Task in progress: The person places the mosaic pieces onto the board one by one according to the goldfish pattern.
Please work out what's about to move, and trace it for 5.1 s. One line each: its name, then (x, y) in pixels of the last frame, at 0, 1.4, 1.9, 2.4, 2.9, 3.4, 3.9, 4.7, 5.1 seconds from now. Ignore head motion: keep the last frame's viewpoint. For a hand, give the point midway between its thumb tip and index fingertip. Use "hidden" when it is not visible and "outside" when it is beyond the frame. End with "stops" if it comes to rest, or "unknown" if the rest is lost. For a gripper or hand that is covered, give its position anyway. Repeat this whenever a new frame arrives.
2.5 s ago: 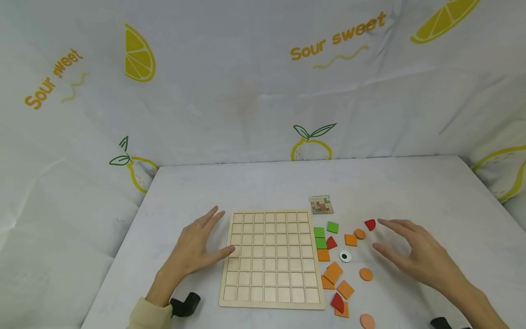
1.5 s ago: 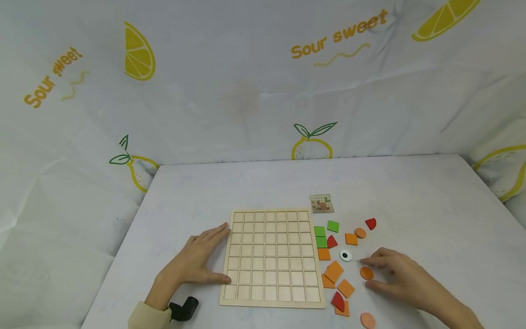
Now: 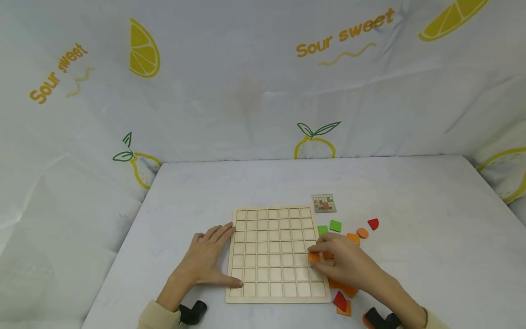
orange round mosaic piece: (314, 258) (243, 263) (241, 262) stops
right hand: (316, 261) (246, 267) (244, 267) (242, 265) (241, 264) (243, 263) (279, 253) (347, 276) (361, 313)

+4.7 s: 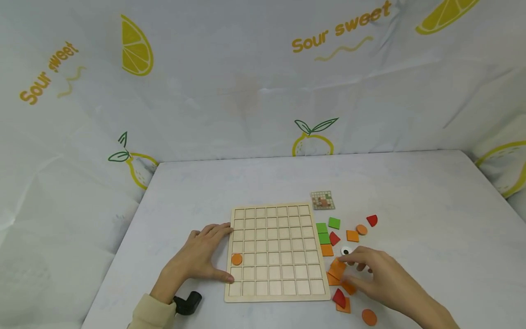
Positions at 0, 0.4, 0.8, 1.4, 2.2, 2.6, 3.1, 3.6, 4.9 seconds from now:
orange round mosaic piece: (369, 317) (369, 317) (369, 317) (368, 316) (345, 279) (324, 266) (295, 246) (261, 238) (239, 233)
right hand: (345, 274) (361, 311) (365, 324) (365, 322) (345, 289) (325, 270) (298, 252) (264, 241) (242, 235)

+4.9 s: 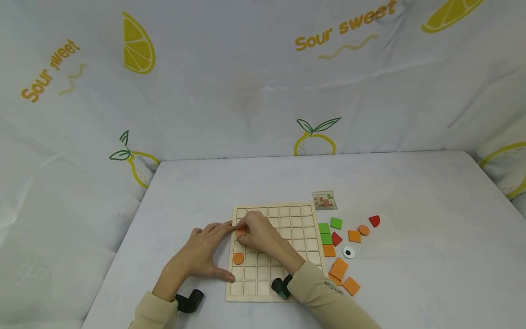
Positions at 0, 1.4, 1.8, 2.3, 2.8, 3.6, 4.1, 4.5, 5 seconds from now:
orange round mosaic piece: (363, 230) (363, 230) (363, 230) hidden hidden (365, 231) (344, 232) (309, 242) (263, 260)
right hand: (243, 234) (267, 240) (297, 234) (338, 228) (363, 229) (369, 234) (347, 237) (311, 245) (267, 263)

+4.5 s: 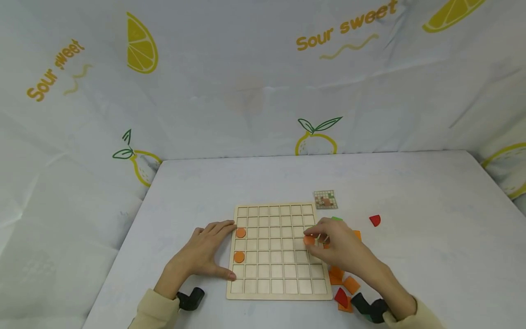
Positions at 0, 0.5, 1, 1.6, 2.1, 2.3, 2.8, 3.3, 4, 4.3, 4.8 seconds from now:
orange round mosaic piece: (309, 240) (264, 258) (251, 270) stops
right hand: (311, 244) (267, 262) (255, 274) (254, 275) (255, 272) (254, 273) (258, 273) (287, 273) (334, 293) (342, 306) (344, 305)

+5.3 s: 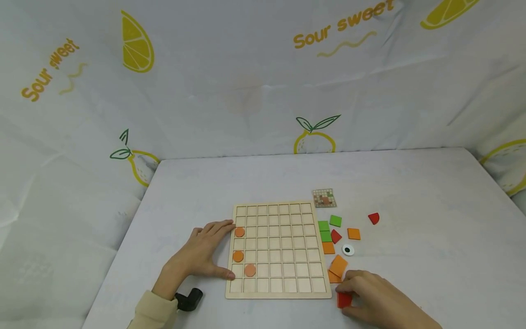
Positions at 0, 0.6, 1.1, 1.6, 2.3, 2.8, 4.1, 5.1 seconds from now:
red quarter-circle mosaic piece: (344, 299) (315, 282) (272, 269) (264, 267) stops
right hand: (348, 305) (318, 293) (277, 277) (268, 273) (272, 275) (269, 276) (281, 265) (348, 240)

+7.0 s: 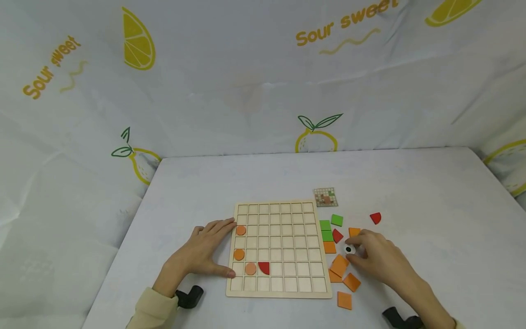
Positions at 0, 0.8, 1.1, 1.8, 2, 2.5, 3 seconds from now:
white eye mosaic piece: (349, 249) (331, 246) (309, 246) (269, 251) (266, 253) stops
right hand: (353, 255) (333, 251) (313, 252) (274, 254) (270, 257) (267, 258) (267, 260)

